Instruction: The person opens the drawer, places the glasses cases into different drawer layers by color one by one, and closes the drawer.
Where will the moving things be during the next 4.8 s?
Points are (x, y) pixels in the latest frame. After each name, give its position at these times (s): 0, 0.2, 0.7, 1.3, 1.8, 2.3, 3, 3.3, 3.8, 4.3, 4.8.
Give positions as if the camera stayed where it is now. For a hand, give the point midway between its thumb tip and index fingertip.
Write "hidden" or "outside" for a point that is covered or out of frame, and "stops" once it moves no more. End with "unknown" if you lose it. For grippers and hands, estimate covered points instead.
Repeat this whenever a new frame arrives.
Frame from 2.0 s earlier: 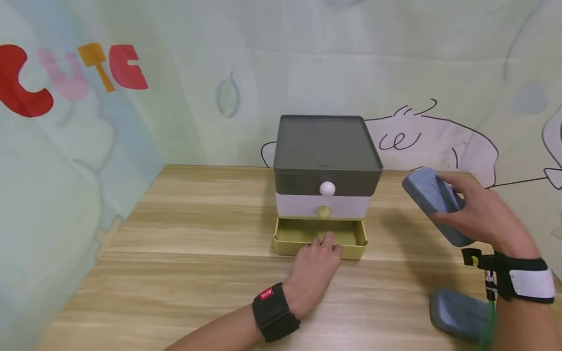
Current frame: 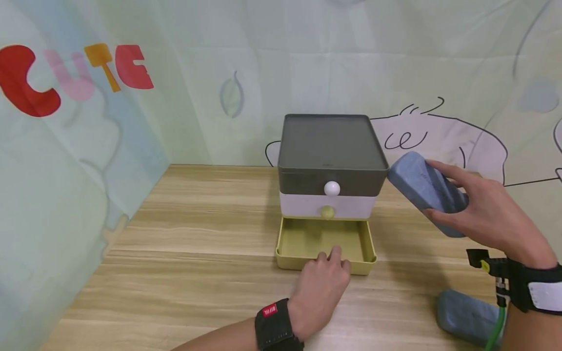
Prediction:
yellow plastic drawer: (326, 244) (326, 245) (326, 248) (326, 249) (327, 252) (328, 254) (328, 255) stops
blue glasses case: (430, 194) (430, 194) (432, 196) (429, 197) (421, 200) (400, 205) (369, 219) (366, 220) (360, 222) (352, 226) (340, 234)
left hand: (321, 274) (321, 276) (322, 282) (321, 285) (325, 288) (327, 291) (330, 297) (332, 299) (332, 303) stops
right hand: (412, 188) (412, 187) (413, 190) (412, 195) (406, 200) (386, 208) (359, 221) (356, 222) (349, 224) (341, 227) (328, 236)

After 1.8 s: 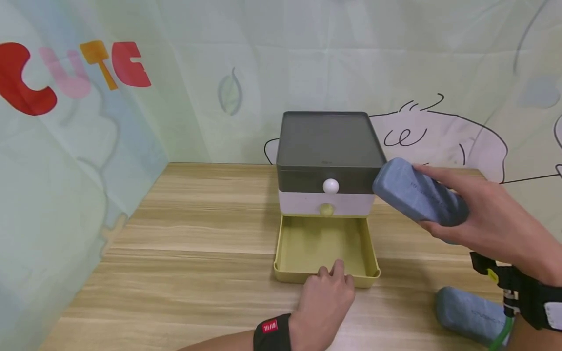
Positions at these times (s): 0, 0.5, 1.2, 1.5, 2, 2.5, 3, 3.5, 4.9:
blue glasses case: (421, 198) (399, 203) (368, 217) (365, 218) (359, 220) (350, 224) (338, 232) (331, 240) (327, 252)
left hand: (325, 286) (326, 289) (329, 295) (331, 297) (331, 300) (333, 301) (335, 299) stops
right hand: (405, 198) (385, 206) (358, 219) (354, 220) (348, 222) (340, 225) (327, 234) (320, 243) (313, 250)

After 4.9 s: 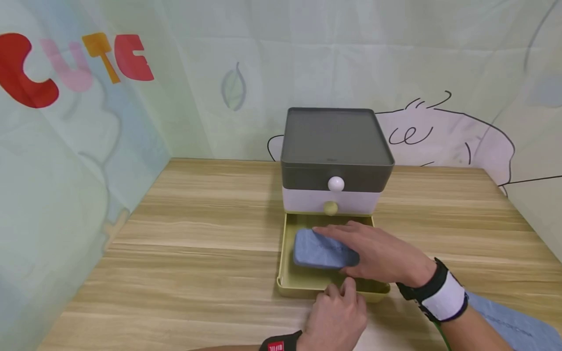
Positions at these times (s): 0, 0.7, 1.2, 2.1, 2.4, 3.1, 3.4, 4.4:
blue glasses case: (331, 251) (331, 255) (330, 257) (331, 256) (331, 256) (331, 245) (332, 243) (332, 235)
right hand: (317, 249) (316, 253) (316, 254) (322, 257) (321, 255) (322, 247) (322, 245) (323, 238)

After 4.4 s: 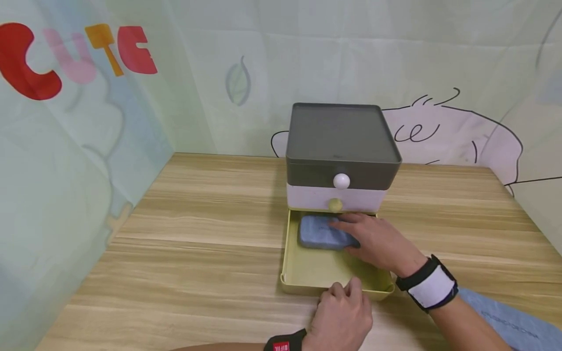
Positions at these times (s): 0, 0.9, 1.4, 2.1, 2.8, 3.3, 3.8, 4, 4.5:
right hand: (327, 235) (331, 231) (334, 231) (335, 228) (336, 229) (338, 230) (348, 236) (355, 234) (379, 247)

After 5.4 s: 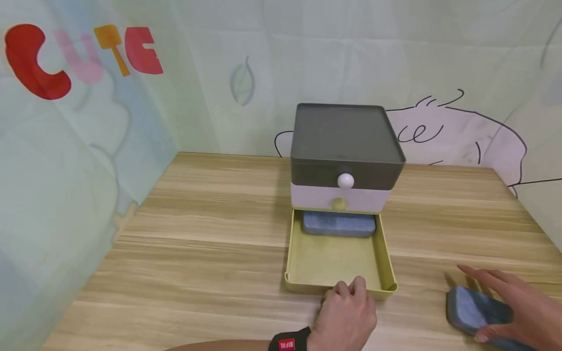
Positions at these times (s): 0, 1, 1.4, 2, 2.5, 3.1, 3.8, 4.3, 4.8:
blue glasses case: (492, 319) (489, 318) (486, 313) (473, 294) (455, 282) (426, 267) (384, 252) (362, 247) (341, 244)
right hand: (453, 293) (467, 313) (464, 306) (449, 288) (433, 279) (409, 265) (370, 252) (349, 246) (326, 245)

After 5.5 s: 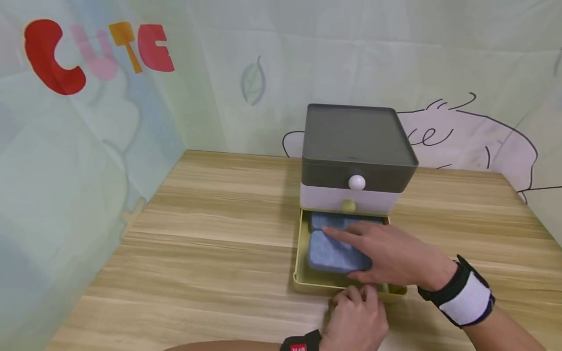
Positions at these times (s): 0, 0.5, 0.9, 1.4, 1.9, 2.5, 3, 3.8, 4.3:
left hand: (358, 301) (356, 306) (355, 305) (355, 306) (354, 302) (353, 302) (354, 301) (357, 293) (351, 284)
right hand: (325, 253) (327, 257) (326, 264) (324, 264) (354, 197) (379, 170) (380, 168) stops

